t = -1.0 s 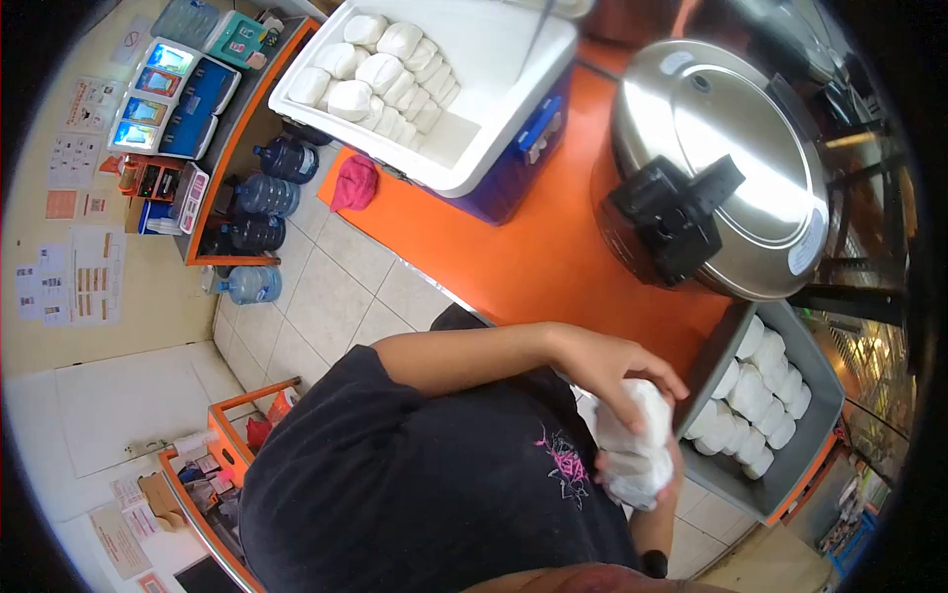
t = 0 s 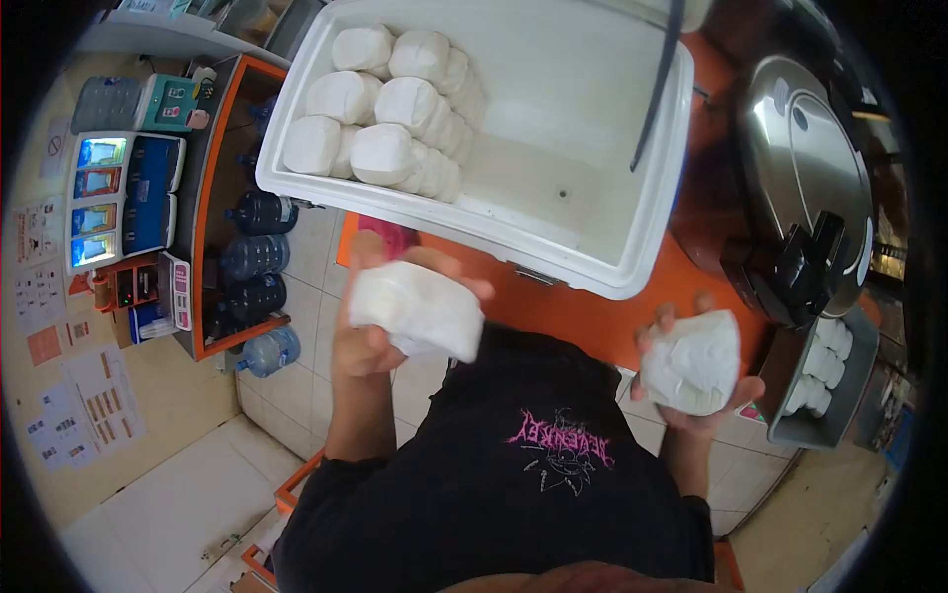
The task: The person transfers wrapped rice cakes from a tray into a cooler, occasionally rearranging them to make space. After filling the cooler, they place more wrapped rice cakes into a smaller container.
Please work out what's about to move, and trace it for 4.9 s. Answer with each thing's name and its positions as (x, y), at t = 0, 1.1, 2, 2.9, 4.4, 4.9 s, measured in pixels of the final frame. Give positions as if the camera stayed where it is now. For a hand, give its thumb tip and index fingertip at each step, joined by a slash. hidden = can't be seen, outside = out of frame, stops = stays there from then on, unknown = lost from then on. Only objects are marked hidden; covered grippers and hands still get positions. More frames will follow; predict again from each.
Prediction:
white wrapped rice cake: (418, 311) (402, 99) stops
white wrapped rice cake: (692, 362) (413, 39) stops
white wrapped rice cake: hidden hidden hidden (768, 399) (367, 147) (367, 147)
left hand: (369, 346)/(397, 256) (384, 125)/(409, 102) (386, 120)/(410, 93) (336, 298)/(340, 259) (661, 384)/(684, 354) (829, 351)/(849, 350)
right hand: (769, 370)/(705, 305) (444, 62)/(454, 36) (815, 448)/(819, 428) (733, 456)/(797, 378) (811, 432)/(820, 414) (805, 372)/(821, 344)

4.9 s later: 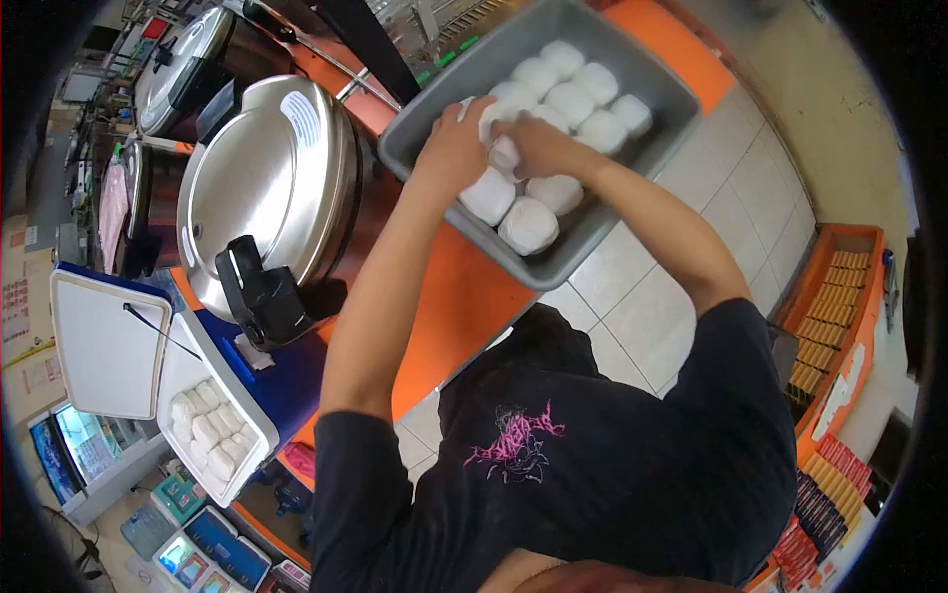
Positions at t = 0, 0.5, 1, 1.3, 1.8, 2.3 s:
white wrapped rice cake: (481, 119) (482, 108) (343, 434) (280, 507) (255, 542) (238, 523)
white wrapped rice cake: (554, 191) (560, 208) (564, 209) (394, 342) (244, 377) (272, 381)
left hand: (476, 144)/(488, 99) (510, 128)/(472, 82) (342, 447)/(310, 423) (296, 533)/(260, 495) (273, 561)/(247, 535) (255, 542)/(233, 516)
right hand: (526, 169)/(496, 134) (566, 231)/(535, 224) (565, 244)/(525, 236) (378, 457)/(333, 332) (237, 402)/(240, 392) (272, 405)/(246, 383)

